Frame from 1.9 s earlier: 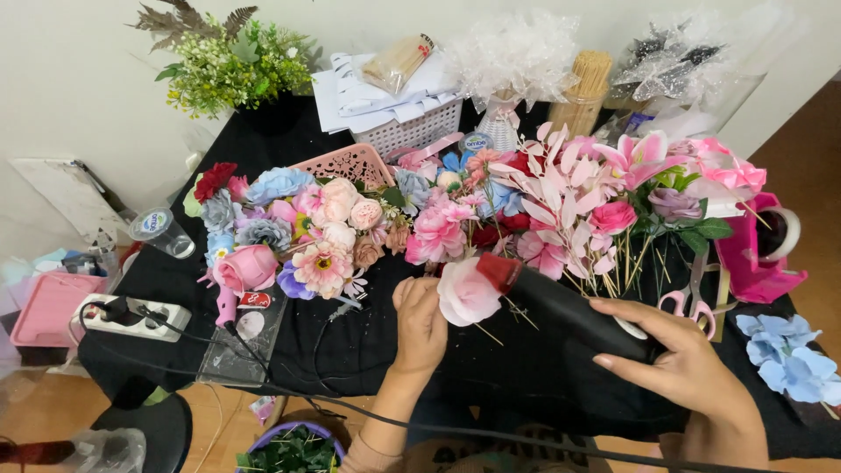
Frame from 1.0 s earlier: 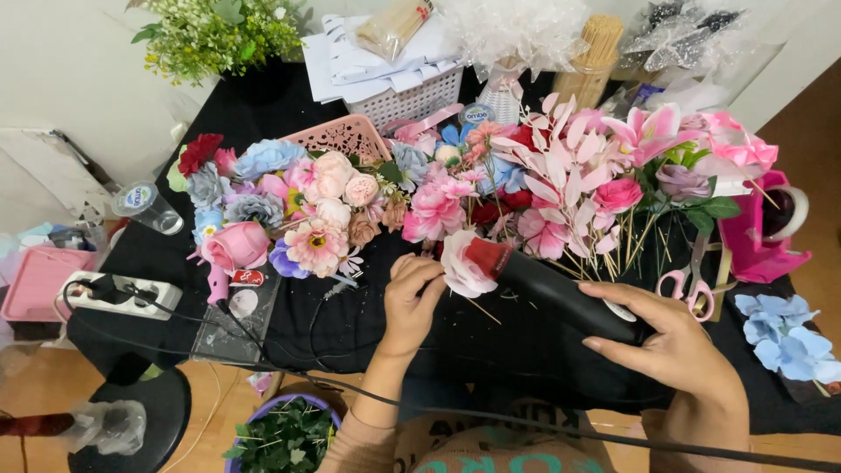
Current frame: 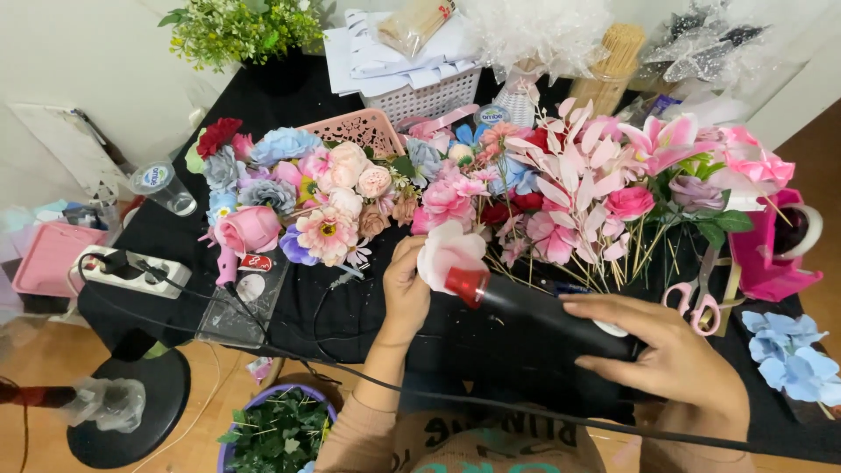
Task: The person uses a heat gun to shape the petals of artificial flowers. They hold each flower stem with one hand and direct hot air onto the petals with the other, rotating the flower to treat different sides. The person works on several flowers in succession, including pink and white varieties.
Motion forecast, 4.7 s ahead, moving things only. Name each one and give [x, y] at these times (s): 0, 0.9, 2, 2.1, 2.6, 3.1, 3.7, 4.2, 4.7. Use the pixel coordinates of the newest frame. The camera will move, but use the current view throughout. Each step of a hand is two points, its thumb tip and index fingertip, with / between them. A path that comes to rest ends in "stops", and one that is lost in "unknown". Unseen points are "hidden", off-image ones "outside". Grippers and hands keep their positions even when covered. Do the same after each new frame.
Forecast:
black heat gun with red nozzle: [543, 315] [598, 249] [579, 183] [591, 185] [592, 184] [587, 168] [580, 174] [570, 185] [573, 187]
pale pink artificial rose: [449, 255] [460, 194] [481, 124] [474, 121] [480, 121] [483, 118] [483, 125] stops
left hand: [439, 258]/[444, 251] [454, 192]/[451, 169] [467, 116]/[472, 107] [461, 114]/[466, 104] [468, 118]/[471, 100] [472, 121]/[477, 110] stops
right hand: [583, 364]/[567, 307] [648, 306]/[632, 240] [614, 235]/[610, 176] [623, 240]/[626, 181] [624, 239]/[626, 181] [613, 224]/[622, 165] [605, 225]/[612, 167] [598, 235]/[596, 179] [610, 235]/[602, 180]

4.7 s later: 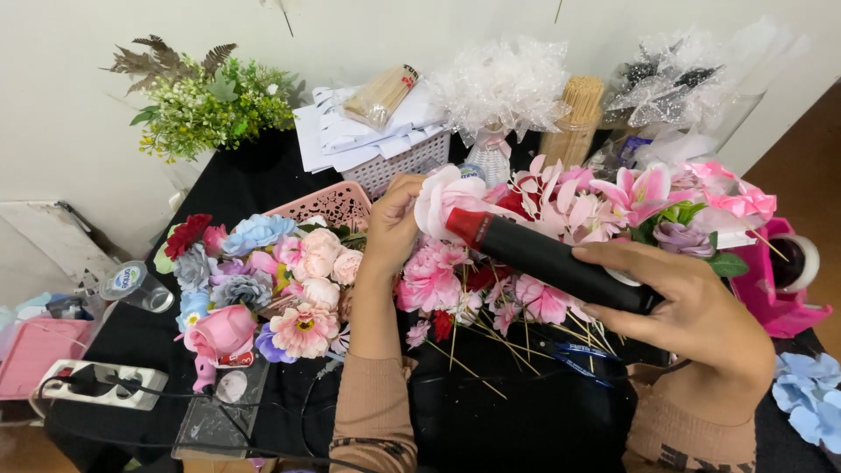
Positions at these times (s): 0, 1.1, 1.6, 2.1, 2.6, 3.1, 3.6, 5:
black heat gun with red nozzle: [548, 263] [542, 242] [542, 204] [541, 206] [559, 200] [569, 207] [567, 207] [564, 212]
pale pink artificial rose: [448, 202] [454, 202] [432, 143] [425, 148] [423, 148] [414, 151] [408, 151] [437, 153]
left hand: [435, 199]/[441, 188] [444, 207]/[456, 190] [441, 184]/[438, 177] [439, 184]/[427, 177] [432, 182]/[416, 174] [427, 182]/[411, 175] [422, 182]/[403, 176] [435, 186]/[430, 170]
right hand: [594, 311]/[577, 255] [579, 294]/[575, 233] [567, 263]/[574, 205] [563, 265]/[570, 205] [580, 258]/[591, 198] [596, 268]/[602, 206] [593, 267]/[596, 202] [593, 271]/[599, 212]

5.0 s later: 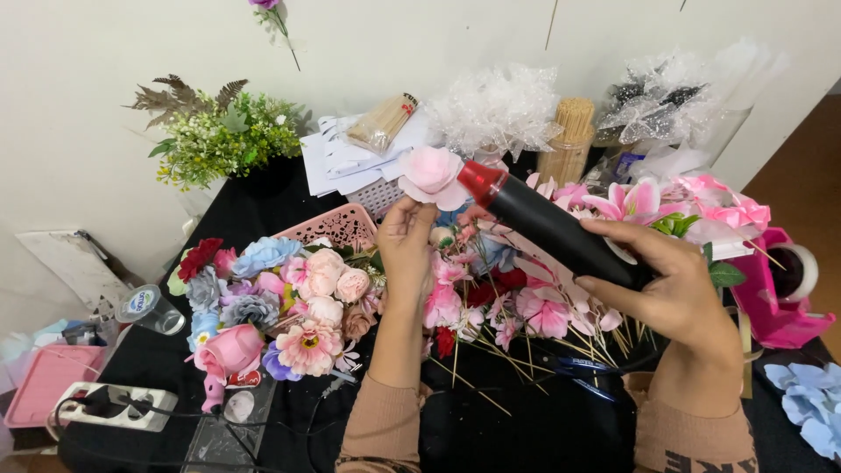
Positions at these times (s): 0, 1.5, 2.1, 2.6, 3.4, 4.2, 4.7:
black heat gun with red nozzle: [553, 227] [554, 225] [557, 243] [569, 235] [565, 223] [543, 243] [544, 243]
left hand: [433, 206]/[427, 191] [435, 204]/[430, 197] [436, 205]/[426, 200] [435, 204]/[437, 210] [427, 206]/[415, 185] [439, 212]/[415, 189] [435, 216]/[418, 194]
right hand: [584, 283]/[586, 227] [585, 282]/[587, 226] [595, 296]/[587, 238] [608, 290]/[601, 229] [600, 283]/[601, 223] [576, 289]/[571, 238] [575, 289]/[573, 237]

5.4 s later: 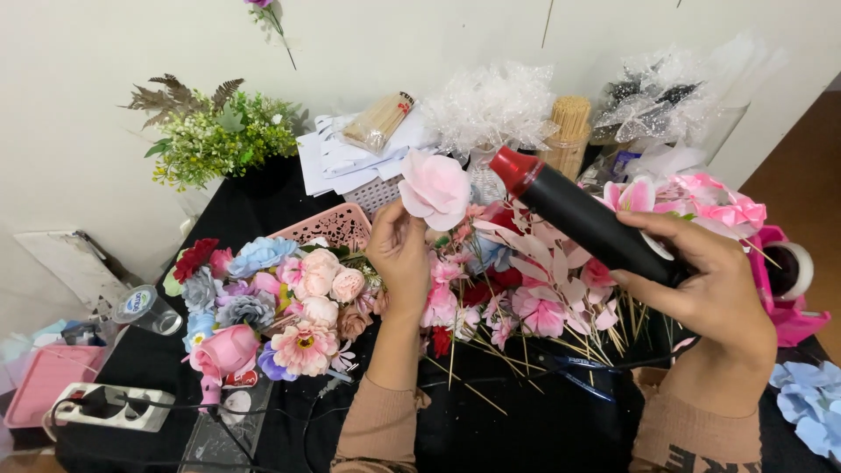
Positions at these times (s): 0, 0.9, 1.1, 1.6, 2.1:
black heat gun with red nozzle: [586, 219] [564, 242] [577, 233] [576, 228] [576, 262]
left hand: [421, 210]/[410, 193] [436, 212]/[425, 190] [439, 212]/[428, 189] [438, 214]/[438, 198] [437, 223]/[440, 215]
right hand: [617, 278]/[623, 218] [601, 299]/[599, 240] [615, 291]/[617, 231] [608, 285]/[613, 225] [612, 319]/[616, 259]

